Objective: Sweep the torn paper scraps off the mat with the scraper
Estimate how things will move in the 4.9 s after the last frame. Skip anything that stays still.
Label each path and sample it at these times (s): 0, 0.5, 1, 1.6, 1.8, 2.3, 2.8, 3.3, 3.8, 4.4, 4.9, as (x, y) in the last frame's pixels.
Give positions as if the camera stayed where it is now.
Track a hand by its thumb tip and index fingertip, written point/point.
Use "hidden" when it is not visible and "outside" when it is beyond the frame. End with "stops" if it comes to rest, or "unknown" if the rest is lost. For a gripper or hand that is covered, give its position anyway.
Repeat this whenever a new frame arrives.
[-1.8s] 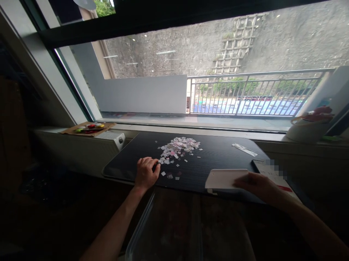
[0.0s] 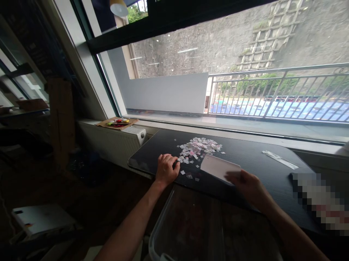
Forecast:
white plastic scraper: (220, 170) (209, 166) (214, 172) (211, 174) (205, 167) (204, 172) (214, 183) (211, 186) (217, 161) (182, 141) (181, 145)
left hand: (178, 162)/(179, 160) (178, 162)/(179, 160) (178, 162)/(179, 160) (178, 162)/(179, 160) (178, 162)/(179, 160) (178, 162)/(179, 160) (175, 162)/(177, 160) (172, 178)/(176, 176) (175, 175)/(179, 170) (167, 162)/(170, 160) (166, 160)/(169, 160)
right hand: (227, 177)/(225, 174) (214, 173)/(214, 170) (219, 179)/(219, 176) (216, 181)/(215, 179) (211, 174)/(211, 171) (211, 179)/(210, 176) (224, 189)/(221, 187) (217, 193)/(216, 195) (223, 168)/(220, 167) (185, 145)/(184, 141) (179, 154)/(178, 148)

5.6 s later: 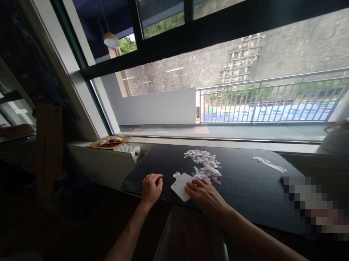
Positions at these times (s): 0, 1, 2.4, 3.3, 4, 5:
white plastic scraper: (184, 187) (246, 187) (248, 197) (258, 202) (261, 204) (252, 198)
left hand: (159, 178)/(163, 177) (169, 175)/(171, 175) (169, 175)/(171, 175) (207, 200)/(215, 198) (214, 210)/(221, 206) (208, 212)/(215, 208)
right hand: (192, 193)/(185, 191) (259, 191)/(255, 184) (260, 208)/(255, 198) (270, 212)/(266, 203) (273, 212)/(269, 205) (262, 205)/(259, 199)

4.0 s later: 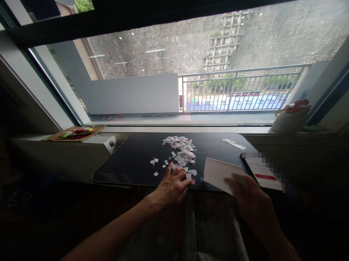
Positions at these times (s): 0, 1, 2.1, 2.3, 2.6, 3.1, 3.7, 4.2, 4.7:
white plastic scraper: (224, 175) (218, 172) (212, 175) (209, 177) (213, 178) (216, 177) (221, 181) (228, 183) (229, 177)
left hand: (188, 187)/(194, 182) (183, 190)/(189, 185) (145, 161)/(145, 155) (145, 161)/(145, 154) (145, 161)/(145, 154) (149, 165)/(151, 159) (169, 183)/(175, 179) stops
right hand: (231, 180)/(230, 176) (224, 176)/(223, 172) (220, 180)/(216, 173) (222, 181)/(218, 176) (226, 182)/(221, 177) (228, 181)/(223, 175) (232, 184)/(229, 180) (236, 182)/(234, 179) (237, 176)/(235, 175)

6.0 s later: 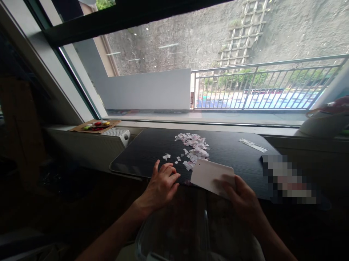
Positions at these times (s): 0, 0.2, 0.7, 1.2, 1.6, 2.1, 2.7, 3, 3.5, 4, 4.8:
white plastic scraper: (213, 178) (218, 178) (211, 175) (228, 180) (230, 183) (224, 181) (216, 175) (203, 161) (193, 154) (180, 146) (187, 156)
pile of torn paper scraps: (195, 148) (195, 148) (195, 148) (195, 148) (195, 148) (195, 148) (195, 148) (195, 148) (190, 143) (192, 144) (189, 143)
left hand: (176, 182)/(181, 178) (174, 182)/(179, 177) (170, 180)/(175, 175) (171, 182)/(177, 176) (166, 178)/(171, 172) (168, 176)/(172, 170) (170, 177)/(175, 173) (168, 177)/(173, 170) (164, 173)/(167, 169) (160, 170)/(163, 166) (163, 166)/(165, 163)
right hand: (222, 180)/(221, 177) (226, 180)/(224, 176) (218, 177)/(217, 174) (238, 182)/(237, 180) (238, 186)/(238, 184) (232, 184)/(231, 181) (224, 178)/(224, 175) (211, 163)/(209, 159) (200, 156)/(196, 152) (186, 149)/(182, 145) (195, 156)/(190, 153)

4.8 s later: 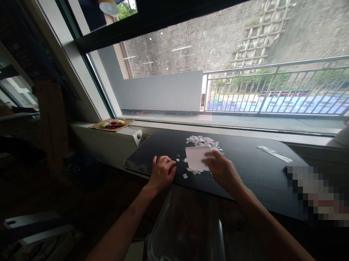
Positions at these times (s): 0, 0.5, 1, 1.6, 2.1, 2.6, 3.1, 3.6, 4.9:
white plastic scraper: (200, 159) (208, 161) (214, 166) (236, 176) (199, 165) (243, 176) (255, 185) (263, 193) (254, 175)
pile of torn paper scraps: (203, 146) (203, 147) (204, 148) (207, 151) stops
left hand: (174, 167)/(177, 164) (178, 167)/(181, 163) (176, 163)/(179, 161) (176, 164)/(179, 162) (172, 163)/(176, 155) (174, 164)/(177, 157) (176, 164)/(178, 162) (176, 164)/(178, 162) (202, 168)/(201, 170)
right hand: (209, 160)/(204, 156) (219, 165)/(214, 161) (222, 169)/(218, 164) (249, 177)/(247, 174) (209, 168)/(205, 163) (256, 180)/(252, 176) (270, 189)/(265, 186) (280, 197)/(275, 194) (265, 178)/(263, 176)

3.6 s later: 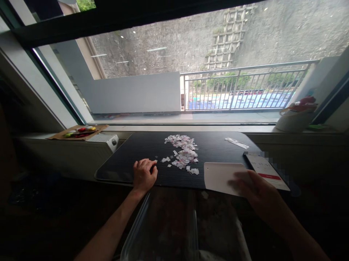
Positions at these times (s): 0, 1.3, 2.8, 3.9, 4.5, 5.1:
white plastic scraper: (225, 178) (221, 164) (220, 165) (198, 160) (206, 162) (211, 171)
left hand: (154, 166)/(157, 164) (179, 166)/(178, 168) (183, 171)/(181, 171) (173, 165)/(176, 166) (172, 169)/(173, 170) (154, 161)/(156, 157)
right hand: (236, 179)/(233, 177) (229, 166)/(228, 164) (228, 167)/(227, 165) (203, 162)/(203, 159) (213, 162)/(212, 159) (220, 172)/(219, 169)

